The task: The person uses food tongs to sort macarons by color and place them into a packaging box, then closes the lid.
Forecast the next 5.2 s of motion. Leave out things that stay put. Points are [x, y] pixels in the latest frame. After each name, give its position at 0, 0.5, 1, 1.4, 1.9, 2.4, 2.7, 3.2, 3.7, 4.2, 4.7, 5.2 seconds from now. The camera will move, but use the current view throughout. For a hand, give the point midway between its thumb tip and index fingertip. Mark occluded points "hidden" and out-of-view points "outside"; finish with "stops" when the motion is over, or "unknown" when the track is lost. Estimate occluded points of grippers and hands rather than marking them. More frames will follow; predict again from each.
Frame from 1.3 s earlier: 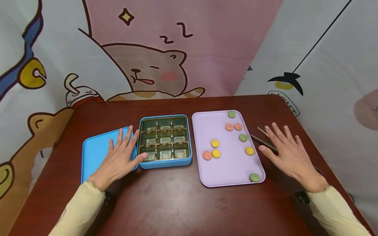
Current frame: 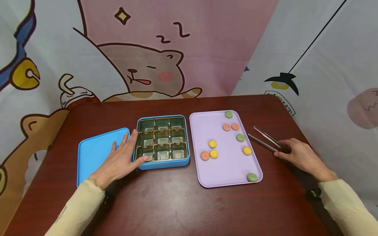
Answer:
metal food tongs: [278, 147] [278, 143] [266, 145] [254, 149] [240, 157] [234, 156] [233, 155] [227, 148] [197, 145] [176, 148] [171, 149] [178, 146]
pink macaron: [205, 155] [205, 155] [205, 155] [205, 155] [205, 155] [205, 155] [205, 156] [196, 146] [166, 148] [147, 153] [145, 156] [147, 157]
right hand: [283, 150] [283, 145] [271, 147] [259, 153] [245, 160] [240, 159] [239, 158] [234, 151] [204, 148] [184, 149] [179, 150] [185, 146]

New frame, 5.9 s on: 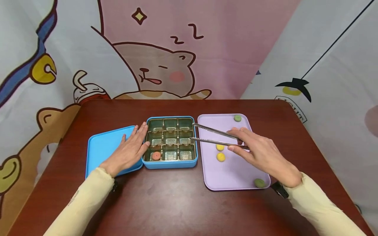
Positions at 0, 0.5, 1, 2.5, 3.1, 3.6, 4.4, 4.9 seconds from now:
metal food tongs: [230, 140] [257, 134] [265, 137] [258, 137] [230, 135] [207, 135] [186, 133] [185, 133]
pink macaron: [234, 131] [234, 131] [234, 131] [226, 130] [194, 131] [172, 136] [156, 137] [155, 139]
right hand: [234, 142] [265, 140] [274, 144] [265, 142] [236, 138] [212, 139] [194, 136] [192, 137]

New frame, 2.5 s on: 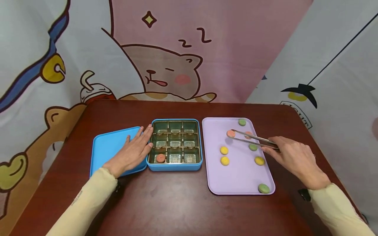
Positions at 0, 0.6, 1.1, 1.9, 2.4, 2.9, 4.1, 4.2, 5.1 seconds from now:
metal food tongs: [263, 142] [235, 139] [212, 139] [192, 136] [190, 135] [195, 134] [255, 131] [258, 131] [277, 142]
pink macaron: [231, 134] [198, 134] [177, 139] [161, 139] [160, 140] [160, 146] stops
right hand: [270, 147] [241, 142] [218, 142] [199, 139] [197, 139] [203, 138] [262, 137] [266, 137] [287, 147]

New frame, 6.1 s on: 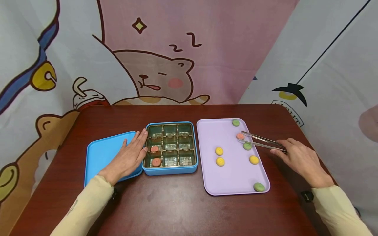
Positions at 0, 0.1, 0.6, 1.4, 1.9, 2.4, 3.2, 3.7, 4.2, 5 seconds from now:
metal food tongs: [270, 144] [270, 143] [270, 143] [258, 139] [250, 137] [237, 133] [206, 128] [190, 128] [185, 125] [186, 126]
pink macaron: [240, 136] [240, 136] [240, 136] [225, 131] [215, 129] [202, 127] [172, 127] [159, 131] [155, 129] [157, 135]
right hand: [280, 148] [280, 148] [279, 148] [266, 143] [257, 141] [244, 137] [211, 130] [195, 129] [190, 126] [190, 127]

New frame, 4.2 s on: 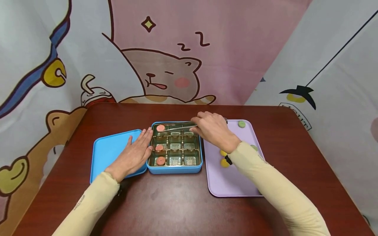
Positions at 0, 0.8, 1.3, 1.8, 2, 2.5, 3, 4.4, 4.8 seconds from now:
metal food tongs: [190, 125] [192, 126] [213, 126] [238, 137] [242, 141] [253, 148] [258, 157] [260, 163] [260, 161]
right hand: [195, 126] [196, 127] [218, 129] [244, 141] [250, 145] [261, 153] [268, 162] [267, 167] [267, 165]

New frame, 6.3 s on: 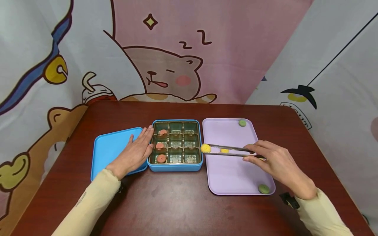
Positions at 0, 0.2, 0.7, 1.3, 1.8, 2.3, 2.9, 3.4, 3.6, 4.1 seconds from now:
metal food tongs: [242, 153] [236, 152] [224, 151] [216, 151] [211, 153] [209, 153] [209, 152] [227, 150] [240, 150] [258, 154]
yellow macaron: [206, 148] [199, 148] [186, 150] [180, 151] [177, 155] [176, 155] [176, 159] stops
right hand: [248, 156] [241, 155] [228, 154] [222, 154] [217, 156] [215, 155] [216, 154] [232, 153] [247, 154] [267, 160]

